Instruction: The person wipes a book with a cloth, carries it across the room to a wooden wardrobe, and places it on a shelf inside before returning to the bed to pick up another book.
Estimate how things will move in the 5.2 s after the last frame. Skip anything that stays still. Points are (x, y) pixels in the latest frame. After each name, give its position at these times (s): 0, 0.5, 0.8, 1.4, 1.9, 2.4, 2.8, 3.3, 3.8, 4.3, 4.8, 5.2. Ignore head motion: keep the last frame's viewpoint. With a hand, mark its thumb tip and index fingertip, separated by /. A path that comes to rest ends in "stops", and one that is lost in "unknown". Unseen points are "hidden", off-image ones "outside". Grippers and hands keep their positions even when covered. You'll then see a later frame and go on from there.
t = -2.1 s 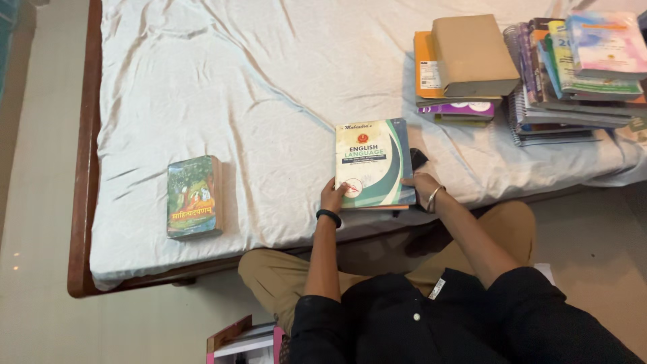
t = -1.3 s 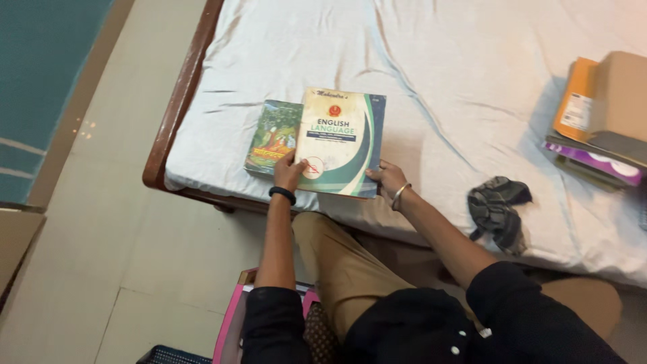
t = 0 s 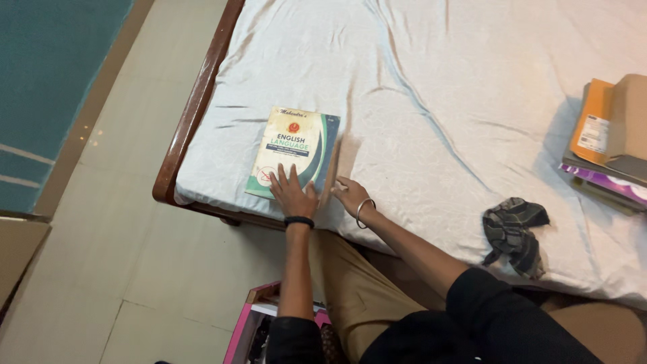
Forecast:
green and white English Language book: (294, 155) (259, 142) stops
thick book with brown paper cover: (631, 123) (631, 123) (631, 123) (631, 123) (631, 123) (592, 165) (567, 154) (505, 166) (407, 165) (385, 160) stops
dark checked cloth: (514, 234) (514, 234) (514, 234) (514, 234) (514, 234) (514, 234) (514, 234) (514, 234) (514, 234) (459, 191) (447, 144) (392, 147)
left hand: (312, 185)/(292, 166) (338, 195)/(321, 172) (353, 195)/(339, 172) (402, 202)/(395, 174) (467, 200)/(459, 169) (491, 183)/(466, 171) (482, 170)/(471, 170) (427, 190)/(424, 171) (364, 196)/(360, 180) (353, 196)/(347, 178) (355, 193)/(349, 178) (360, 201)/(357, 186)
right hand: (334, 191)/(339, 178) (351, 194)/(357, 175) (365, 190)/(373, 170) (422, 195)/(435, 179) (507, 194)/(529, 180) (541, 188)/(561, 181) (520, 183)/(536, 181) (472, 192)/(470, 187) (401, 189)/(402, 185) (419, 202)/(427, 177) (424, 167)/(429, 145) (365, 176)/(359, 160)

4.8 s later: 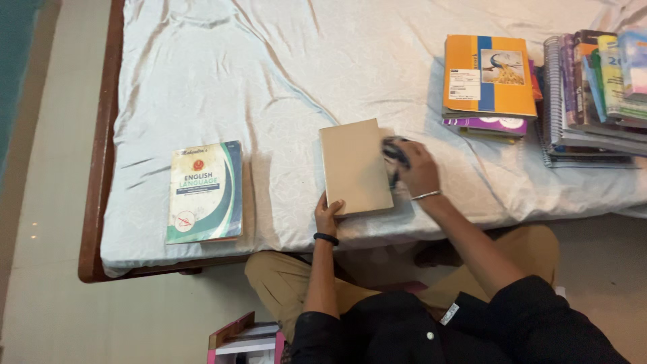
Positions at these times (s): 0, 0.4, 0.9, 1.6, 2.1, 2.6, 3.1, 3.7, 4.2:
thick book with brown paper cover: (356, 168) (359, 170) (363, 170) (357, 168) (359, 168) (362, 159) (374, 166) (370, 158) (366, 158)
dark checked cloth: (397, 159) (348, 168) (344, 150) (346, 163) (371, 140) (361, 186) (387, 133) (383, 191) (418, 158)
left hand: (340, 201)/(331, 186) (346, 207)/(341, 193) (351, 208)/(345, 193) (320, 199)/(336, 189) (321, 199)/(335, 190) (321, 194)/(337, 188) (332, 195)/(346, 187) (327, 186)/(342, 179) (352, 190)/(339, 177)
right hand: (399, 164)/(398, 143) (345, 184)/(336, 169) (336, 172)/(327, 159) (343, 186)/(332, 176) (361, 154)/(357, 139) (351, 207)/(338, 197) (372, 146)/(368, 132) (374, 213)/(360, 202) (407, 163)/(403, 144)

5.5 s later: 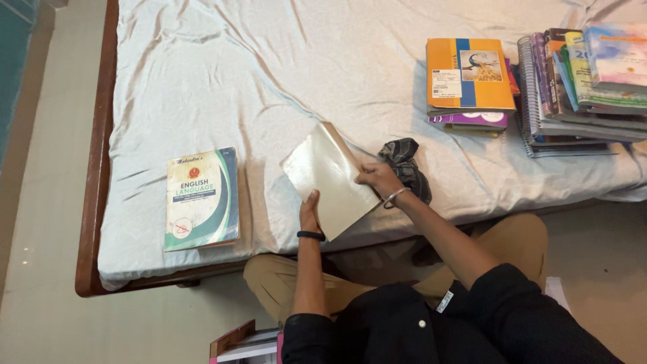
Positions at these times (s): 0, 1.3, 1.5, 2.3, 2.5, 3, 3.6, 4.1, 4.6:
thick book with brown paper cover: (330, 181) (340, 178) (344, 183) (347, 185) (351, 183) (354, 188) (348, 184) (348, 174) (332, 150)
dark checked cloth: (406, 168) (327, 186) (324, 152) (352, 151) (341, 195) (382, 169) (397, 176) (370, 131) (370, 131)
left hand: (316, 193)/(317, 185) (311, 196)/(319, 187) (317, 195)/(323, 189) (317, 196)/(323, 190) (317, 194)/(323, 188) (321, 194)/(328, 187) (315, 190)/(323, 183) (321, 172)/(327, 180) (316, 178)/(334, 181)
right hand: (358, 178)/(355, 178) (334, 208)/(315, 195) (329, 171)/(313, 156) (355, 172)/(343, 157) (347, 215)/(333, 201) (379, 185)/(364, 167) (399, 193)/(386, 179) (345, 237)/(339, 195) (354, 159)/(361, 129)

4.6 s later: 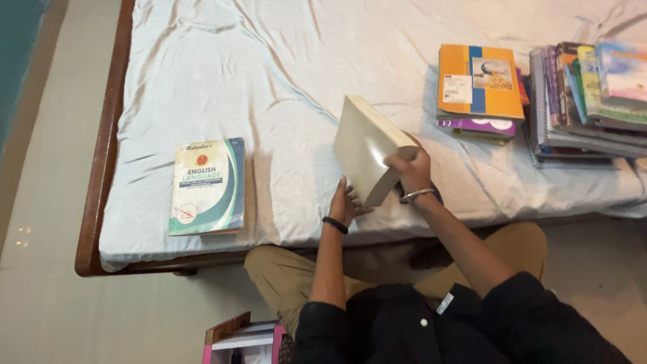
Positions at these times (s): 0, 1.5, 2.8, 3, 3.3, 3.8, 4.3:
green and white English Language book: (207, 186) (266, 164) (388, 130) (382, 134) (430, 233) stops
thick book with brown paper cover: (372, 149) (314, 123) (314, 123) (302, 120) (304, 129) (311, 154) (292, 195)
left hand: (343, 176)/(358, 181) (261, 185)/(232, 193) (352, 160)/(345, 153) (330, 167)/(323, 170) (322, 184)/(314, 193) (341, 220)/(338, 224) (341, 252)/(309, 259)
right hand: (385, 162)/(397, 133) (291, 190)/(295, 191) (411, 152)/(411, 150) (408, 155)/(412, 147) (368, 168)/(376, 142) (348, 159)/(353, 142) (350, 181)/(361, 184)

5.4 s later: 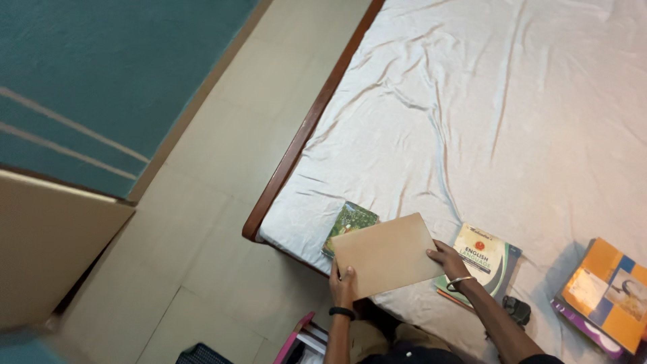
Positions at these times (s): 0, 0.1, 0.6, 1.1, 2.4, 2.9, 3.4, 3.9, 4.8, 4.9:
thick book with brown paper cover: (387, 255) (378, 251) (344, 231) (260, 246) (27, 162) outside outside outside outside outside
left hand: (351, 267)/(337, 253) (344, 264)/(333, 250) (323, 252)/(319, 242) (285, 260)/(280, 250) (164, 221)/(166, 214) (111, 190)/(117, 186) (92, 149)/(99, 144) (87, 96)/(97, 94) (112, 37)/(125, 41) (117, 32)/(129, 37)
right hand: (427, 250)/(424, 241) (423, 248)/(418, 240) (408, 219)/(392, 204) (367, 217)/(354, 203) (232, 171)/(236, 167) (185, 145)/(192, 144) (161, 110)/(173, 108) (149, 67)/(160, 69) (171, 37)/(182, 40) (174, 33)/(186, 35)

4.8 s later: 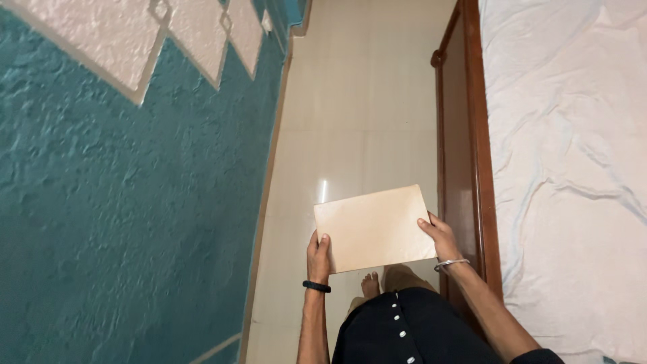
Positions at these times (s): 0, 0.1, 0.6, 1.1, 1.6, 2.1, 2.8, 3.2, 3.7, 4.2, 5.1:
thick book with brown paper cover: (374, 229) (375, 220) (389, 170) (378, 95) (364, 27) outside outside outside outside outside outside
left hand: (325, 235)/(327, 227) (327, 224)/(328, 217) (342, 170)/(343, 169) (337, 92)/(339, 95) (334, 23)/(332, 31) outside outside outside outside outside outside
right hand: (419, 221)/(415, 210) (420, 212)/(418, 201) (431, 159)/(426, 157) (416, 86)/(414, 89) (403, 18)/(402, 25) outside outside outside outside outside outside

